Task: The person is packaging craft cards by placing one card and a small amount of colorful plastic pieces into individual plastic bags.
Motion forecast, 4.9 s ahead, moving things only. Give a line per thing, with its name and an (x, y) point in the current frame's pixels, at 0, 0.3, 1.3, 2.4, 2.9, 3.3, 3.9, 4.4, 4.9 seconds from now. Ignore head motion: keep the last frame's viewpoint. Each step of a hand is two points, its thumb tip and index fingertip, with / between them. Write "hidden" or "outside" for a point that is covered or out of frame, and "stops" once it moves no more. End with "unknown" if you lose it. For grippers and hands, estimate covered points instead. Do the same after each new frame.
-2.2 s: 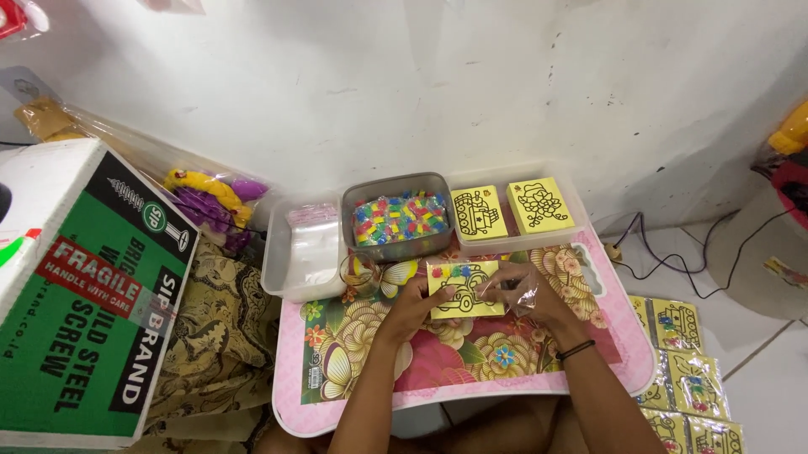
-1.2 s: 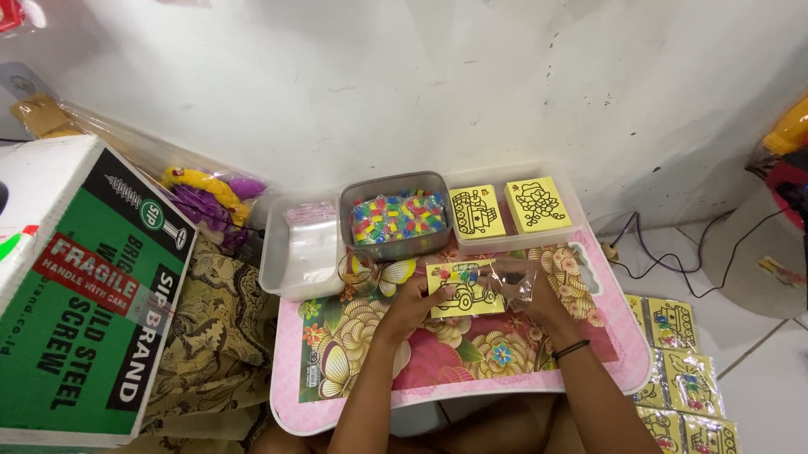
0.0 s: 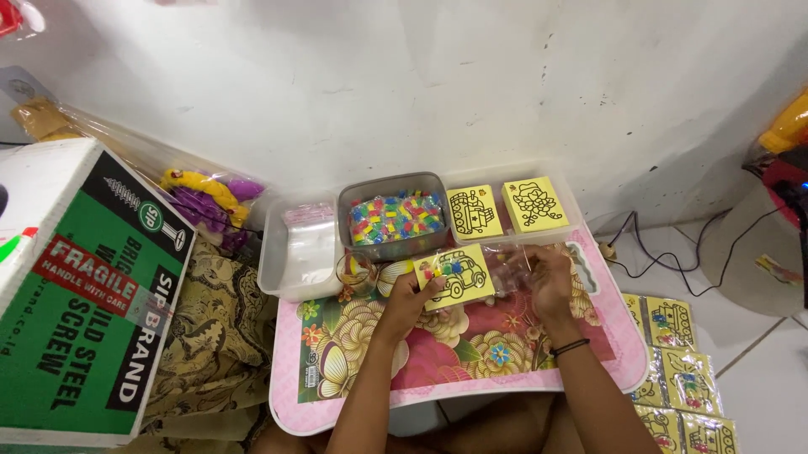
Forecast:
clear bag with yellow car card and colorful pieces: (454, 276) (455, 277) (490, 298) (475, 304) (473, 300) (474, 296) (470, 292) (484, 287) (716, 362)
left hand: (441, 283)/(448, 283) (439, 283)/(445, 287) (452, 286)/(440, 262) (446, 276)/(450, 273) (435, 271)/(443, 274) (438, 278)/(441, 263) stops
right hand: (563, 245)/(511, 258) (536, 249)/(525, 266) (490, 283)/(498, 226) (489, 270)/(480, 263) (492, 264)/(488, 274) (496, 262)/(490, 269) (493, 272)/(489, 265) (504, 264)/(503, 258) (743, 344)/(746, 337)

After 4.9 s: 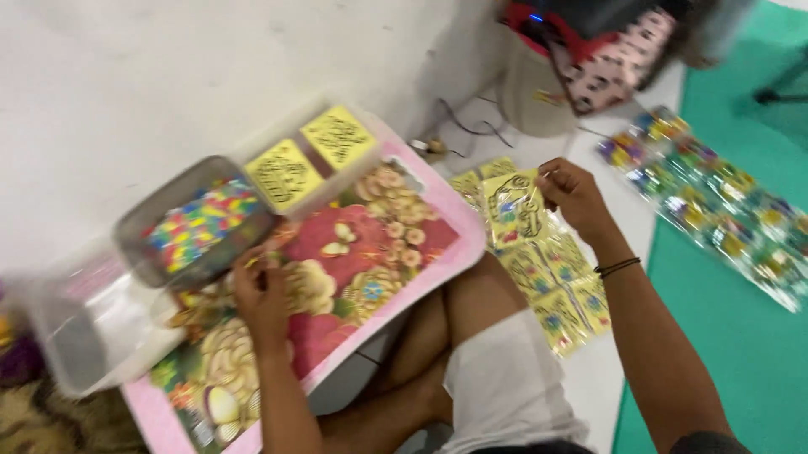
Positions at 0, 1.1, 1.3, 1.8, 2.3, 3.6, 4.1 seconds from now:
clear bag with yellow car card and colorful pieces: (515, 208) (599, 273) (581, 298) (559, 325) (553, 318) (570, 341) hidden
left hand: (275, 267)/(263, 249) (277, 272)/(270, 259) (273, 272)/(266, 259) (276, 272)/(272, 263) (278, 273)/(277, 264) (279, 274)/(280, 266) (266, 274)/(268, 264)
right hand: (537, 180)/(537, 174) (617, 257)/(617, 258) (590, 276)/(591, 276) (567, 302)/(573, 293) (544, 331)/(544, 300) (519, 255)/(539, 212) (292, 263)/(296, 255)

